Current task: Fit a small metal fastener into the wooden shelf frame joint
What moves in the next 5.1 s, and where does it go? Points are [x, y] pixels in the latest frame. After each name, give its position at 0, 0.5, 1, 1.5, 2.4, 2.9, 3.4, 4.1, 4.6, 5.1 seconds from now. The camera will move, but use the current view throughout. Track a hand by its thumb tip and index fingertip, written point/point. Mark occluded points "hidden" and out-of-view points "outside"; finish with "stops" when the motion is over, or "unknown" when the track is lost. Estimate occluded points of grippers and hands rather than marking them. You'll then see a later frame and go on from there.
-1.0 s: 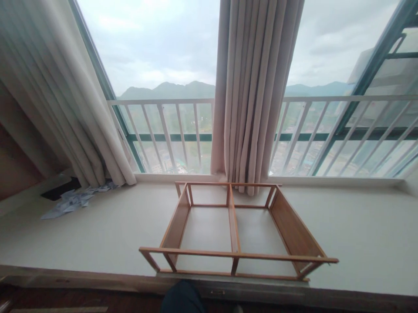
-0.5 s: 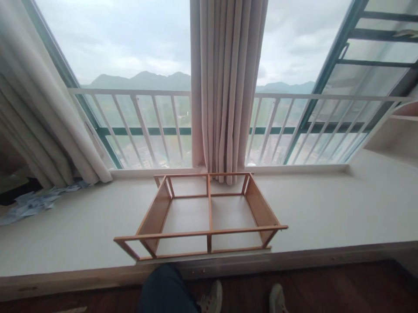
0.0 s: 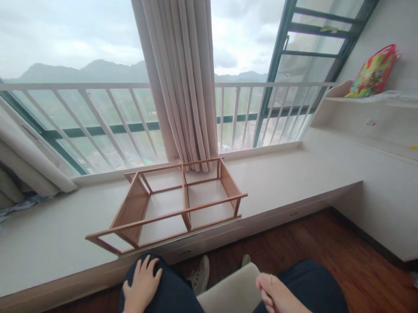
small metal hex key: hidden [247, 238] [249, 217] [247, 203] [246, 200] [246, 200] [242, 205] [246, 201] stops
left hand: [155, 269]/[156, 262] [158, 254]/[158, 252] stops

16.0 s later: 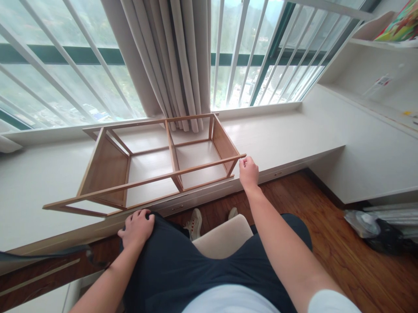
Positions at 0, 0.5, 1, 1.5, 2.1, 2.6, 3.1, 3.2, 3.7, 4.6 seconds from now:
small metal hex key: [240, 163] [239, 166] [237, 167] [236, 170] [240, 162] [240, 163] [239, 164] [239, 165] [238, 167] [239, 163]

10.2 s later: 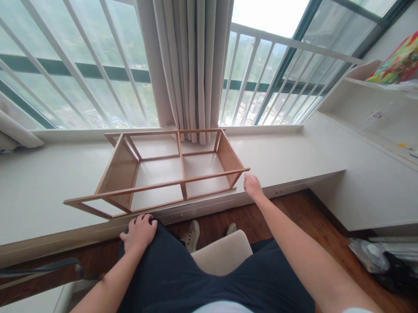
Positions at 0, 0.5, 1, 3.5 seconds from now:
small metal hex key: [245, 176] [243, 178] [241, 188] hidden
left hand: [152, 218]/[153, 218] [153, 218]/[153, 219] [153, 217]/[153, 218] [157, 279]/[174, 267]
right hand: [246, 173]/[245, 182] [245, 171]/[247, 180] [243, 188]/[243, 197] [270, 228]/[260, 227]

